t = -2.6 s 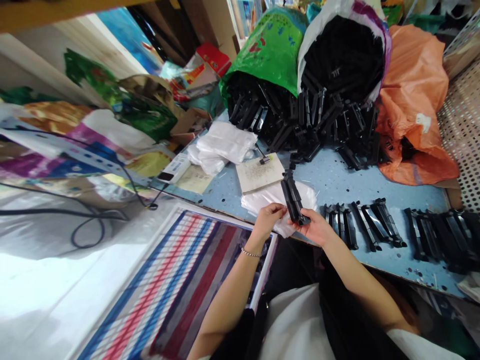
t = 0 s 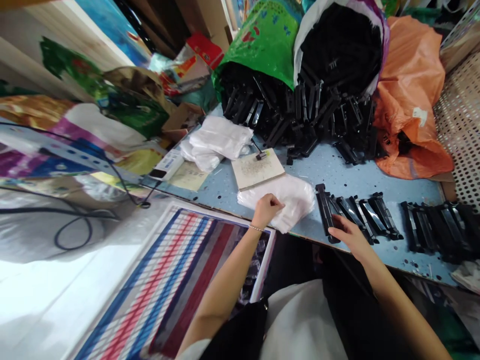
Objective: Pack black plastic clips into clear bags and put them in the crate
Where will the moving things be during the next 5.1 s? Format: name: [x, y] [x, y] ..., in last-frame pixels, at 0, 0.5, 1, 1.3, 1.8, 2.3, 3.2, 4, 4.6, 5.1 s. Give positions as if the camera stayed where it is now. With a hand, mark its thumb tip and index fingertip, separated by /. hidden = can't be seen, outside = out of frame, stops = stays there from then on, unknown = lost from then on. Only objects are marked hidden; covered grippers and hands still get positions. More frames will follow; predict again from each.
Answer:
black plastic clip bundle: [327, 213] [303, 206] [296, 216] [291, 212] [285, 223] hidden hidden hidden hidden hidden
black plastic clip bundle: [347, 213] [347, 213] [347, 213] [347, 213] [347, 213] [341, 215] [303, 194] [311, 238] [286, 256] hidden
black plastic clip bundle: [367, 219] [367, 219] [367, 219] [367, 219] [367, 219] [367, 219] [367, 219] [367, 219] [367, 219] [349, 221]
clear plastic bag: [288, 211] [283, 211] [279, 215] [287, 207] [281, 215] [255, 248] hidden hidden hidden hidden
clear plastic bag: hidden hidden hidden hidden hidden hidden [285, 212] [283, 215] [279, 244] hidden
left hand: [283, 204]/[278, 206] [270, 203]/[278, 195] [267, 214]/[276, 201] [287, 236]/[304, 219] [286, 258]/[296, 244] [272, 258]/[268, 265] [279, 208]/[277, 209] [276, 223]/[278, 196] [271, 259]/[289, 247] unknown
right hand: [329, 229]/[328, 217] [309, 213]/[303, 214] [308, 217]/[294, 223] [298, 231]/[295, 224] [300, 260]/[294, 235] [345, 229]/[353, 213] [306, 203]/[304, 205] [321, 240]/[309, 251] [334, 239]/[330, 222] [351, 233]/[361, 221]

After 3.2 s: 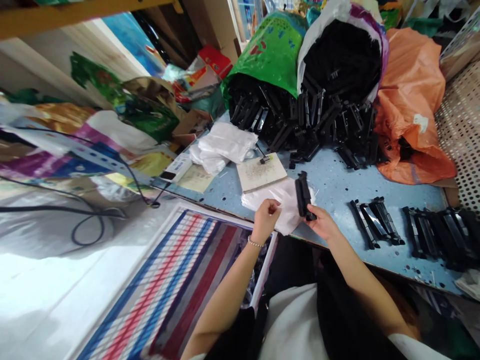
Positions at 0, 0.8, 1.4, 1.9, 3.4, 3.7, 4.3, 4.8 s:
black plastic clip bundle: [304, 196] [309, 237] [284, 253] hidden hidden hidden hidden hidden
black plastic clip bundle: [367, 223] [367, 223] [367, 223] [349, 224] [302, 212] [299, 215] [313, 214] [267, 245]
clear plastic bag: [287, 214] [285, 216] [280, 244] hidden hidden hidden hidden hidden
clear plastic bag: hidden hidden hidden hidden [283, 208] [282, 211] [306, 200] [264, 240]
left hand: [280, 209]/[279, 210] [277, 224]/[280, 198] [271, 259]/[289, 247] unknown
right hand: [306, 205]/[305, 207] [321, 241]/[309, 252] [334, 241]/[331, 225] [352, 236]/[362, 225] [309, 215]/[296, 223] [306, 213]/[292, 223] [320, 216]/[307, 226] [322, 263]/[311, 250]

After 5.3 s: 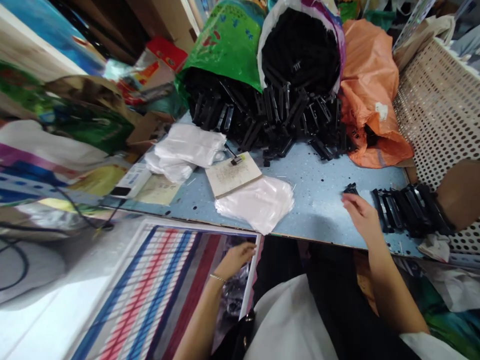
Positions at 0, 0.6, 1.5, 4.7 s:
black plastic clip bundle: [351, 194] [333, 202] [280, 216] hidden
left hand: [256, 251]/[257, 249] [260, 204]/[260, 207] [249, 212]/[254, 208] [266, 264]/[266, 260]
right hand: [344, 203]/[343, 198] [338, 211]/[334, 201] [287, 216]/[278, 218] [367, 268]/[360, 269]

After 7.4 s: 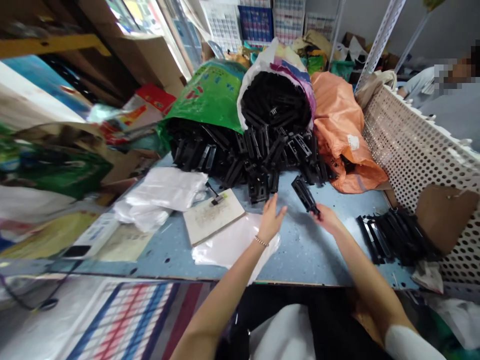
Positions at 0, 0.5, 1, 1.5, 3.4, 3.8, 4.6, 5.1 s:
black plastic clip bundle: [306, 196] [311, 241] [298, 239] [315, 248] stops
black plastic clip bundle: hidden hidden hidden [326, 188] [295, 233] [297, 224] [305, 251] [305, 251]
black plastic clip bundle: hidden hidden hidden hidden [294, 187] [294, 187] [290, 188] [297, 225]
left hand: [284, 206]/[280, 194] [306, 230]/[309, 232] [303, 235]/[300, 231] [301, 228]/[300, 217] unknown
right hand: [311, 203]/[308, 211] [316, 220]/[314, 228] [311, 201]/[310, 203] [329, 197]/[329, 202] [306, 220]/[296, 237] [308, 213]/[307, 227] [293, 191]/[291, 190] [307, 207]/[309, 214]

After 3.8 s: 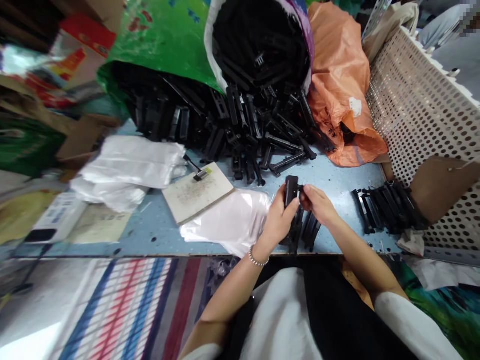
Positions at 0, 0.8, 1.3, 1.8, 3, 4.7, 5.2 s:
black plastic clip bundle: [292, 203] [301, 230] stops
black plastic clip bundle: [289, 163] [283, 163] [292, 205] [275, 208] hidden [289, 230] [289, 230]
black plastic clip bundle: hidden hidden hidden hidden [293, 204] [272, 227] [274, 217]
left hand: [296, 200]/[288, 187] [284, 210]/[276, 198] [299, 202]/[296, 205] [279, 197]/[273, 192] [304, 219]/[288, 195] [269, 218]/[270, 212] [239, 222]/[239, 223]
right hand: [304, 191]/[302, 205] [286, 166]/[285, 165] [303, 184]/[305, 192] [278, 236]/[286, 232] [295, 201]/[295, 190] [308, 229]/[311, 214] [275, 235]/[277, 232]

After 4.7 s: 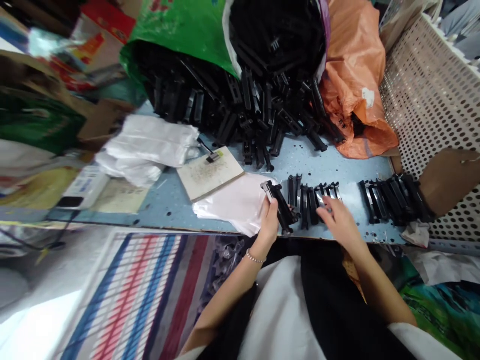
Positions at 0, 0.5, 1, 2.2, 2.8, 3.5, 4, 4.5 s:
black plastic clip bundle: [281, 206] [284, 196] [257, 206] hidden hidden hidden hidden hidden
black plastic clip bundle: [294, 195] [294, 195] [294, 195] [292, 174] [274, 179] [256, 219] [260, 218] [257, 226]
clear plastic bag: hidden [257, 209] [245, 212] [218, 271] hidden hidden hidden hidden
clear plastic bag: hidden hidden hidden hidden [251, 211] [240, 217] [238, 207] hidden
left hand: [278, 196]/[279, 193] [248, 200]/[248, 202] [230, 199]/[237, 195] [241, 252]/[235, 259] [245, 203]/[241, 205] [233, 213]/[241, 196] [239, 230]/[242, 215] unknown
right hand: [315, 210]/[318, 196] [284, 211]/[285, 210] [265, 205]/[260, 218] [305, 167]/[299, 159] [281, 197]/[278, 195] [271, 218]/[259, 234] [274, 214]/[255, 234] [275, 219]/[257, 245]

